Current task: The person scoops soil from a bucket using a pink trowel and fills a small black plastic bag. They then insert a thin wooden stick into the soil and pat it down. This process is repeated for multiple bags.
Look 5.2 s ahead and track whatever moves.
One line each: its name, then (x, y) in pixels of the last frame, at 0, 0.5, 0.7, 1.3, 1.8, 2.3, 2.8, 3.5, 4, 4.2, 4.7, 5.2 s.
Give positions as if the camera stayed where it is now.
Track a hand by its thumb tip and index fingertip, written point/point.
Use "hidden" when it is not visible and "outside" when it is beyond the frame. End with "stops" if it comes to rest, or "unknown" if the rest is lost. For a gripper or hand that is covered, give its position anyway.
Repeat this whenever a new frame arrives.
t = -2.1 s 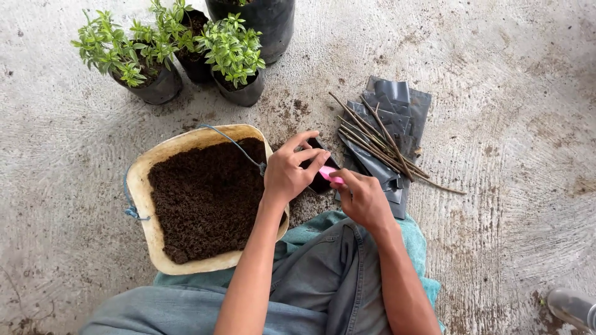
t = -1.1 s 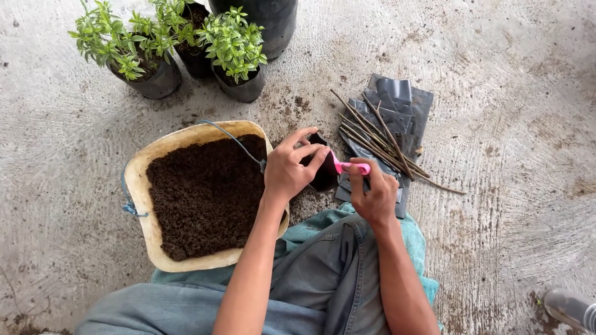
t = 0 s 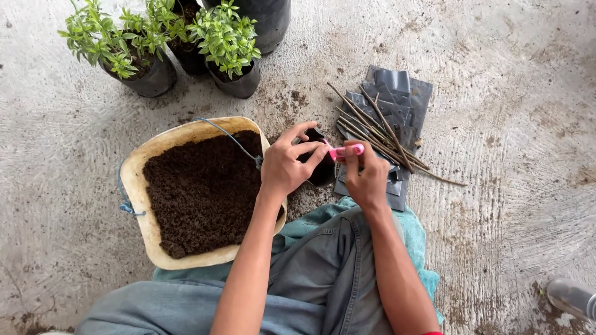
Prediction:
pink trowel: (337, 153) (311, 175) (305, 173) (328, 168) (345, 159) (334, 146) (329, 152) (335, 157) (320, 168) (321, 166) (361, 183) (213, 200)
left hand: (327, 148)/(323, 146) (325, 147)/(323, 147) (325, 149)/(323, 147) (324, 148)/(322, 146) (325, 148)/(323, 147) (325, 149)/(323, 147) (325, 150)/(322, 149) (324, 151)/(322, 149) (325, 148)/(322, 147) (323, 148)/(321, 146) (132, 173)/(139, 162) (108, 164)/(120, 151)
right hand: (348, 148)/(341, 146) (315, 183)/(312, 174) (305, 185)/(306, 181) (331, 167)/(330, 163) (379, 151)/(363, 150) (335, 145)/(326, 145) (331, 153)/(325, 154) (335, 152)/(331, 151) (320, 169)/(318, 174) (321, 169)/(318, 172) (422, 189)/(411, 184) (231, 189)/(236, 190)

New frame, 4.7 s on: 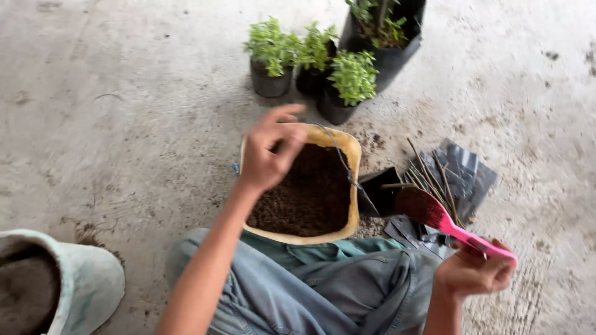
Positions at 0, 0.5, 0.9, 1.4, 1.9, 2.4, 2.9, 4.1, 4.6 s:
pink trowel: (445, 223) (314, 187) (321, 204) (300, 207) (292, 180) (286, 178) (313, 194) (423, 217) (405, 211)
cream square bucket of soil: (300, 184) (306, 179) (313, 183) (304, 181) (301, 178) (295, 186) (281, 191) (298, 186) (302, 189)
left hand: (303, 138)/(307, 133) (253, 127)/(251, 122) (254, 131)/(264, 125) (245, 126)/(261, 124) (243, 125)/(259, 125) (244, 127)/(249, 125) (238, 148)/(243, 143) (258, 149)/(258, 136) (274, 154)/(274, 144)
right hand: (507, 247)/(496, 240) (338, 184)/(338, 187) (332, 206)/(339, 209) (302, 212)/(314, 221) (291, 182)/(300, 190) (296, 187)/(300, 193) (320, 197)/(320, 213) (434, 227)/(428, 235) (407, 220)/(409, 227)

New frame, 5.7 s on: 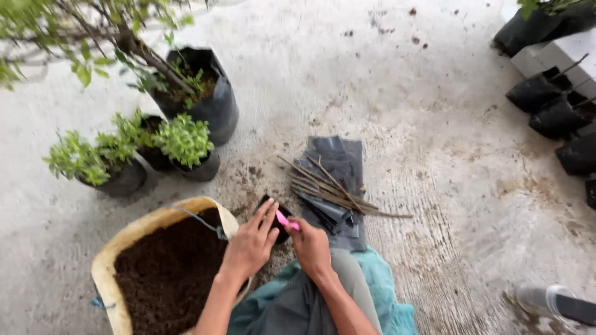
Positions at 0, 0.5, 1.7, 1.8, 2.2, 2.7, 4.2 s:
pink trowel: (285, 221) (290, 213) (285, 213) (285, 210) (285, 207) (280, 210) (271, 207)
left hand: (276, 232)/(275, 204) (279, 229)/(278, 196) (271, 217)/(273, 187) (273, 218)/(270, 186) (271, 215)/(271, 182) (266, 221)/(263, 188) (240, 230)/(263, 198)
right hand: (291, 231)/(290, 221) (292, 224)/(292, 212) (289, 217)/(288, 210) (288, 213)/(288, 207) (291, 209)/(290, 201) (287, 214)/(288, 207) (274, 211)/(272, 207)

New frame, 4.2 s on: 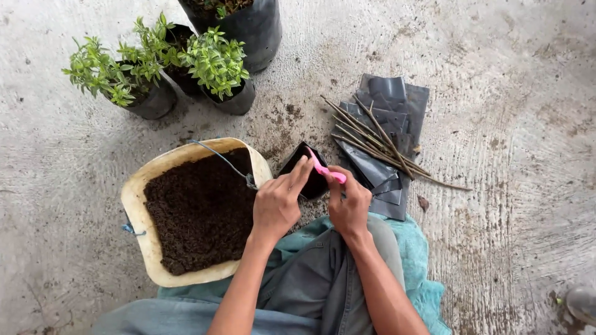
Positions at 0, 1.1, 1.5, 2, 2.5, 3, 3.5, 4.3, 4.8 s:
pink trowel: (322, 169) (319, 172) (317, 171) (323, 174) (319, 173) (320, 173) (321, 172) (301, 191) (303, 189)
left hand: (284, 188)/(314, 158) (281, 186)/(309, 152) (280, 187)/(308, 153) (284, 188)/(311, 155) (283, 188)/(312, 155) (283, 187)/(310, 154) (284, 187)/(310, 154) (288, 165)/(313, 148) (279, 169)/(313, 152)
right hand: (325, 176)/(323, 170) (326, 175)/(324, 168) (327, 173)/(324, 166) (328, 174)/(325, 169) (326, 173)/(324, 167) (326, 174)/(324, 167) (325, 176)/(322, 171) (301, 202)/(297, 189) (309, 194)/(304, 187)

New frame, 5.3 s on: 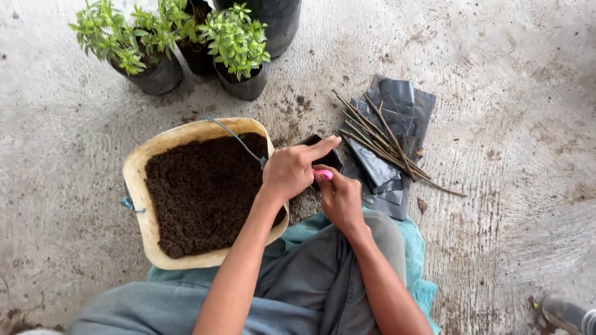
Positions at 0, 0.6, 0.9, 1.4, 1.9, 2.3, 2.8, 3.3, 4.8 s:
pink trowel: (320, 174) (327, 172) (326, 166) (321, 174) (327, 174) (344, 165) (339, 155) (334, 150) (326, 137)
left hand: (305, 155)/(341, 137) (302, 156)/(337, 133) (302, 154)/(335, 132) (312, 154)/(332, 133) (317, 150)/(333, 133) (317, 147)/(332, 134) stops
right hand: (320, 173)/(311, 167) (336, 172)/(331, 167) (335, 178)/(327, 171) (333, 179)/(319, 172) (339, 180)/(329, 175) (360, 168)/(352, 162) (355, 155)/(349, 148) (348, 149)/(340, 145) (337, 137)/(328, 139)

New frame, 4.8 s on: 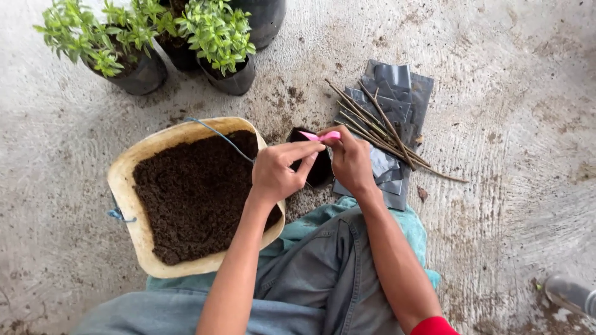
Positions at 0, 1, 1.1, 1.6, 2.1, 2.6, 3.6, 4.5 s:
pink trowel: (319, 138) (324, 153) (330, 156) (340, 156) (314, 175) (302, 175) (326, 161) (318, 176)
right hand: (330, 136)/(321, 140) (334, 150)/(330, 145) (331, 152)/(325, 147) (366, 155)/(357, 148) (315, 183)/(312, 170) (308, 187)/(305, 174) (333, 161)/(328, 152) (324, 178)/(314, 175)

